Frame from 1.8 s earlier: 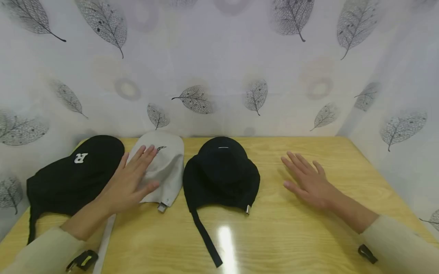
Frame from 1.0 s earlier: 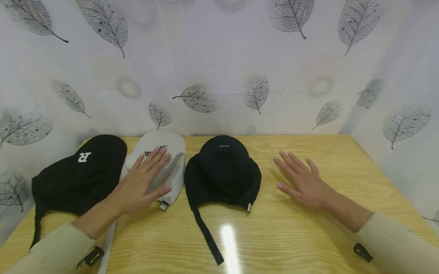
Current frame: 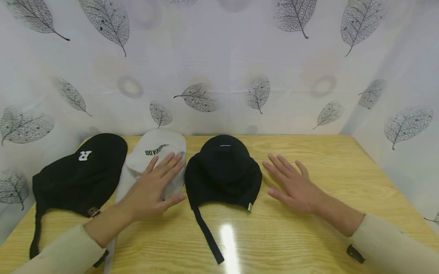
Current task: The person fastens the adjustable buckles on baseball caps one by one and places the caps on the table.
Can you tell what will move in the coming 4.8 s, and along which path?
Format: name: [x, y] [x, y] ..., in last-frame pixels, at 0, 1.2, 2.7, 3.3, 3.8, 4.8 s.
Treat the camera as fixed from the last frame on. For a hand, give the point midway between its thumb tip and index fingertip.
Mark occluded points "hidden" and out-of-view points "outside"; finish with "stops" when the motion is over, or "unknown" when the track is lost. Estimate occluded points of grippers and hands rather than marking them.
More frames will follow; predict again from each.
left hand: [184, 178] [215, 199] [214, 235] [213, 240] [212, 244] [216, 240]
right hand: [266, 177] [252, 188] [250, 211] [250, 210] [250, 215] [249, 215]

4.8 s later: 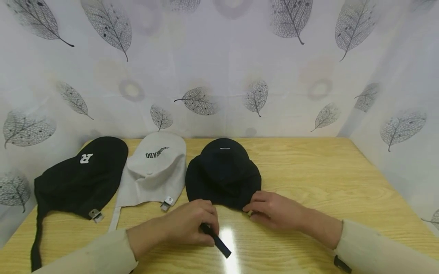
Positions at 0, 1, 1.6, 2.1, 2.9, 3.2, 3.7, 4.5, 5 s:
left hand: [216, 241] [220, 244] [221, 213] [218, 197] [223, 192] [223, 200] stops
right hand: [248, 216] [247, 207] [241, 204] [238, 195] [235, 188] [234, 197] stops

